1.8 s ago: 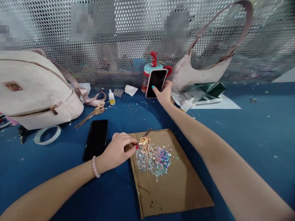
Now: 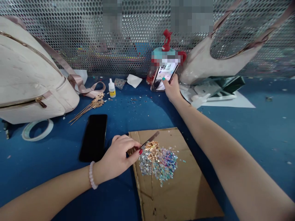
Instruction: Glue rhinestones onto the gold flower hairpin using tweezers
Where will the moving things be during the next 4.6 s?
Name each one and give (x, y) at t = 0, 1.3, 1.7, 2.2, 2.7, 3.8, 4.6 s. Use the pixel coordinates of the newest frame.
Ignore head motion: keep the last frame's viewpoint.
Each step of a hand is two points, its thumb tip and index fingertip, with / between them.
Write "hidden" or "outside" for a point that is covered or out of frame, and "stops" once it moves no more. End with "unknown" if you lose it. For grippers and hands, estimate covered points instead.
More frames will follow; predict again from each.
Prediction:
gold flower hairpin: (152, 159) (153, 156) (151, 151) (149, 151) (147, 149) stops
metal tweezers: (148, 141) (148, 141) (153, 140) (179, 159) (186, 154) (203, 171) (189, 154)
left hand: (139, 151)/(141, 150) (139, 152)/(140, 150) (143, 152)/(145, 150) (147, 155)/(150, 148) (141, 152)/(146, 149) (142, 154)/(148, 155) (143, 155)/(148, 154)
right hand: (163, 78)/(166, 75) (163, 80)/(171, 69) (163, 133)/(156, 130) (180, 160)/(173, 159) (191, 157)/(182, 154) (195, 181)/(183, 177) (183, 159)/(173, 157)

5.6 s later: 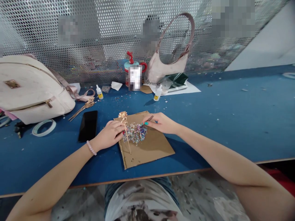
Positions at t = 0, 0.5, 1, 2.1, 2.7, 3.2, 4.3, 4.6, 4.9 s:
right hand: (145, 123)/(143, 125) (148, 122)/(146, 125) (144, 125)/(141, 126) (142, 128)/(139, 130) (143, 126)/(140, 127) (141, 128)/(137, 130) (141, 128)/(137, 129) (143, 125)/(139, 126) (143, 121)/(139, 122)

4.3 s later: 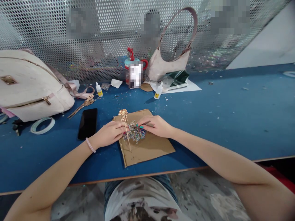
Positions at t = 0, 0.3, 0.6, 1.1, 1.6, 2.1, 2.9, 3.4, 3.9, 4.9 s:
metal tweezers: (145, 123) (146, 120) (145, 118) (145, 121) (147, 124) (145, 122) (146, 120) (151, 127) (149, 122) (147, 120)
right hand: (141, 126)/(137, 127) (143, 123)/(139, 124) (143, 119)/(139, 120) (142, 123)/(138, 125) (143, 127)/(139, 128) (143, 125)/(138, 126) (143, 122)/(140, 124) (148, 132)/(146, 135) (146, 124)/(142, 127) (150, 121)/(154, 125)

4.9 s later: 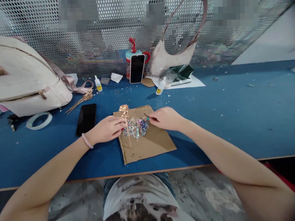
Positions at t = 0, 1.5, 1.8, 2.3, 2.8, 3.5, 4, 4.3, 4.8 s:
metal tweezers: (147, 116) (144, 117) (145, 116) (150, 122) (150, 118) (150, 119) (152, 126) (148, 128) (150, 128)
right hand: (151, 118)/(156, 122) (148, 119)/(151, 122) (150, 118)/(152, 122) (154, 124)/(158, 129) (153, 120)/(157, 125) (153, 121)/(158, 125) (156, 126)/(162, 132) (152, 129)/(158, 135) (155, 130)/(161, 136)

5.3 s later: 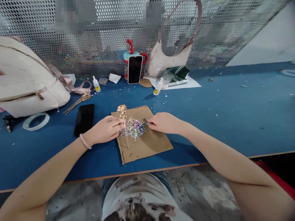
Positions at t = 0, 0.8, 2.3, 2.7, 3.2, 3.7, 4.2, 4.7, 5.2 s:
metal tweezers: (146, 121) (143, 122) (141, 118) (140, 120) (141, 120) (139, 114) (140, 115) (142, 113) (139, 116)
left hand: (120, 129)/(125, 128) (120, 129)/(126, 128) (116, 123)/(124, 122) (116, 123)/(123, 122) (116, 123)/(123, 122) (114, 121)/(120, 117) (114, 121)/(120, 116) (115, 122)/(121, 117) (115, 121)/(121, 118)
right hand: (150, 123)/(153, 128) (145, 123)/(149, 127) (145, 119)/(146, 120) (144, 121)/(146, 122) (145, 120)/(146, 121) (138, 114)/(136, 116) (143, 116)/(139, 116) (147, 113)/(144, 115) (140, 115)/(137, 118)

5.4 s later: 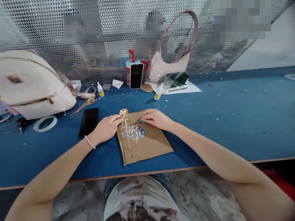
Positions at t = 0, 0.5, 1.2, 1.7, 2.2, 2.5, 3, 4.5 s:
metal tweezers: (141, 121) (142, 119) (146, 118) (146, 117) (145, 118) (149, 108) (153, 109) (144, 122)
right hand: (143, 120)/(140, 123) (143, 118)/(140, 120) (148, 117)/(145, 120) (148, 117)/(146, 118) (150, 118)/(149, 120) (151, 111)/(150, 111) (147, 114)/(146, 113) (144, 122)/(139, 124)

